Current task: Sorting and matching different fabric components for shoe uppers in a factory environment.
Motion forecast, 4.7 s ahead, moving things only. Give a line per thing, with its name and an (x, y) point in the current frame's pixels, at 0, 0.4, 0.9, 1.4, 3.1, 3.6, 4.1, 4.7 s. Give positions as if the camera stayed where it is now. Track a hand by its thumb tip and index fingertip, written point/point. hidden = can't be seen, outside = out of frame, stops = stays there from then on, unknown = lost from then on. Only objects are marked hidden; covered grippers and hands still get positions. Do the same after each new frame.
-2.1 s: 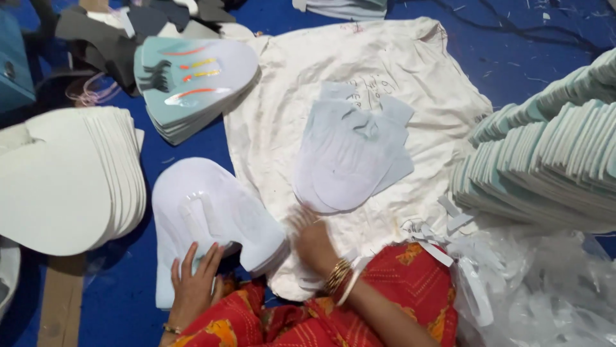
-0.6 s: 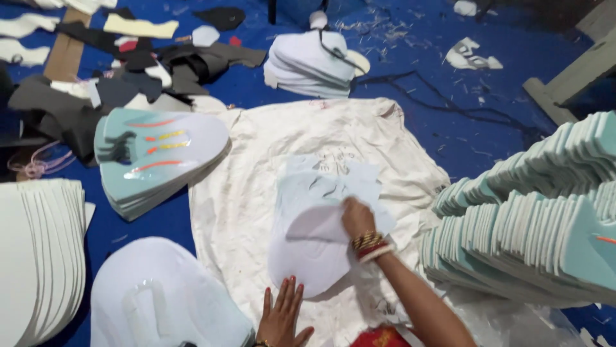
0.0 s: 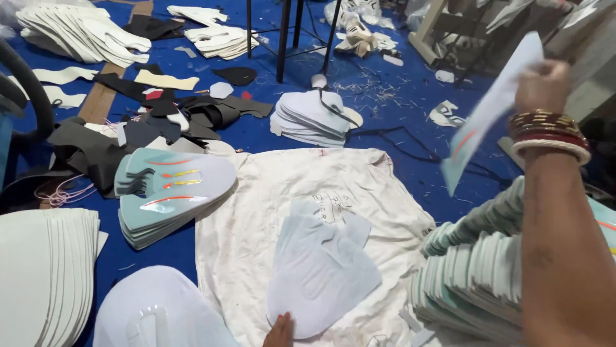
mint and lavender shoe upper with orange stripes: (493, 111) (333, 219) (217, 309) (161, 315) (175, 328) stops
white U-shaped reinforcement strip: hidden hidden hidden hidden hidden (579, 161) (607, 178) (282, 267)
left hand: (294, 326)/(292, 308) (317, 325)/(266, 255) outside outside/(119, 327) unknown
right hand: (541, 79)/(546, 67) (346, 206)/(349, 179) (275, 273)/(275, 241) (210, 319)/(208, 302) (431, 235)/(418, 230) (609, 161)/outside (615, 177)/outside (299, 269)/(289, 258)

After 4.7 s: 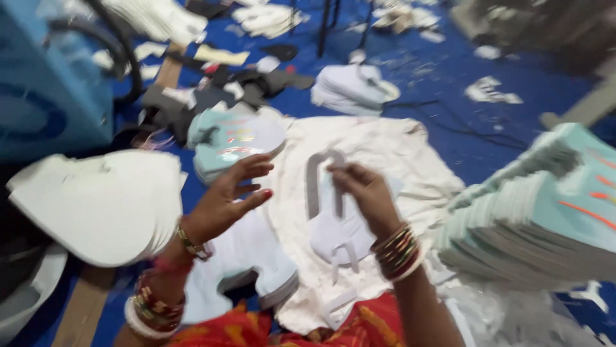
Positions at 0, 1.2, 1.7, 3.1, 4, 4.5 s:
white U-shaped reinforcement strip: (324, 175) (197, 229) (202, 231) (205, 241) (219, 233) (227, 228)
left hand: (267, 196)/(269, 162) (202, 231)/(202, 224) (205, 235)/(206, 225) (208, 247)/(210, 234) (220, 251)/(218, 223) unknown
right hand: (338, 176)/(330, 171) (225, 230)/(222, 226) (226, 229)/(220, 225) (233, 242)/(219, 231) (220, 250)/(226, 224) (304, 203)/(317, 176)

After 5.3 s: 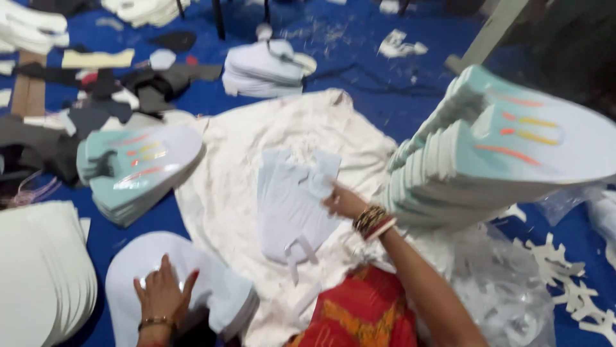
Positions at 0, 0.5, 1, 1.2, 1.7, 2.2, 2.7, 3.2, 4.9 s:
white U-shaped reinforcement strip: (299, 254) (296, 247) (288, 316) (286, 312) (270, 305) (270, 305) (270, 305) hidden hidden
left hand: (196, 274)/(163, 256) (216, 303)/(212, 280) (267, 294)/(269, 274) (283, 307)/(283, 304) (266, 273)/(265, 271) (255, 252)/(252, 261) (256, 255)/(253, 261) (243, 253)/(239, 257) (258, 256)/(257, 255)
right hand: (322, 203)/(326, 180) (295, 263)/(299, 245) (291, 327)/(293, 328) (289, 271)/(295, 263) (262, 255)/(271, 251) (258, 250)/(267, 250) (264, 251)/(271, 251) (265, 242)/(272, 241) (265, 253)/(267, 258)

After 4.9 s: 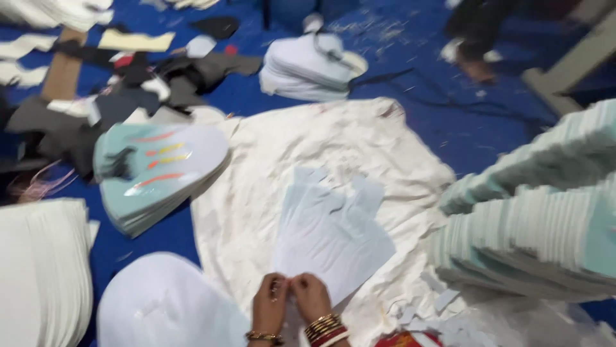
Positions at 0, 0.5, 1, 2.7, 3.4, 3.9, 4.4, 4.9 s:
mint and lavender shoe upper with orange stripes: (329, 241) (331, 235) (333, 229) (336, 243) (336, 243) (329, 251) (342, 231) (506, 59)

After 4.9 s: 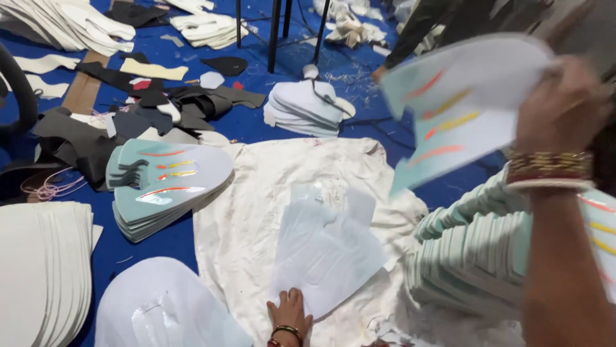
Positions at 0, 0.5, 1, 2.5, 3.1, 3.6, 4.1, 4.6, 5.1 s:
mint and lavender shoe upper with orange stripes: (462, 108) (319, 233) (239, 323) hidden outside outside (134, 340) (181, 316) (169, 305)
left hand: (312, 318)/(297, 291) (321, 312)/(282, 237) outside/(217, 343) (138, 301)/(135, 268) outside outside (102, 345)/(107, 296) outside/(100, 324) outside/(98, 324)
right hand: (544, 85)/(539, 84) (326, 191)/(341, 195) (297, 238)/(291, 226) (245, 295)/(236, 297) (147, 51)/outside (213, 76)/outside (188, 309)/(159, 335) (233, 293)/(231, 267) (216, 291)/(209, 267)

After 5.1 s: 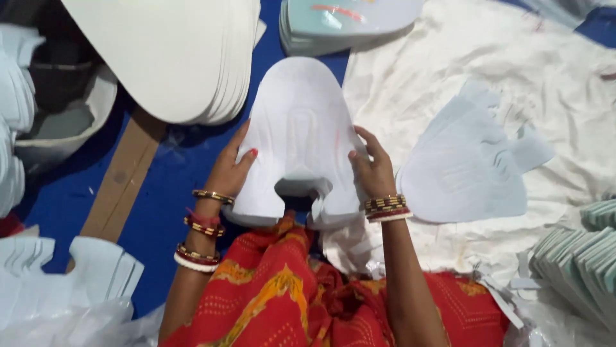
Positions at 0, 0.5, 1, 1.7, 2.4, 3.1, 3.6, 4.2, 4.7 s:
mint and lavender shoe upper with orange stripes: (300, 140) (295, 155) stops
white U-shaped reinforcement strip: hidden hidden (373, 262) (340, 227) (295, 150) (294, 148) (294, 154) (305, 150) (305, 150)
left hand: (254, 152)/(247, 122) (250, 176)/(235, 155) (227, 180)/(221, 161) (326, 221)/(331, 211) (283, 138)/(282, 129) (286, 133)/(288, 125) (287, 144)/(286, 136) (296, 186)/(294, 151) (299, 213)/(295, 203)
right hand: (350, 154)/(354, 127) (346, 175)/(361, 156) (385, 260)/(381, 253) (350, 223)/(352, 219) (308, 137)/(310, 131) (307, 130)/(308, 126) (305, 149)/(305, 135) (307, 172)/(310, 140) (355, 208)/(364, 184)

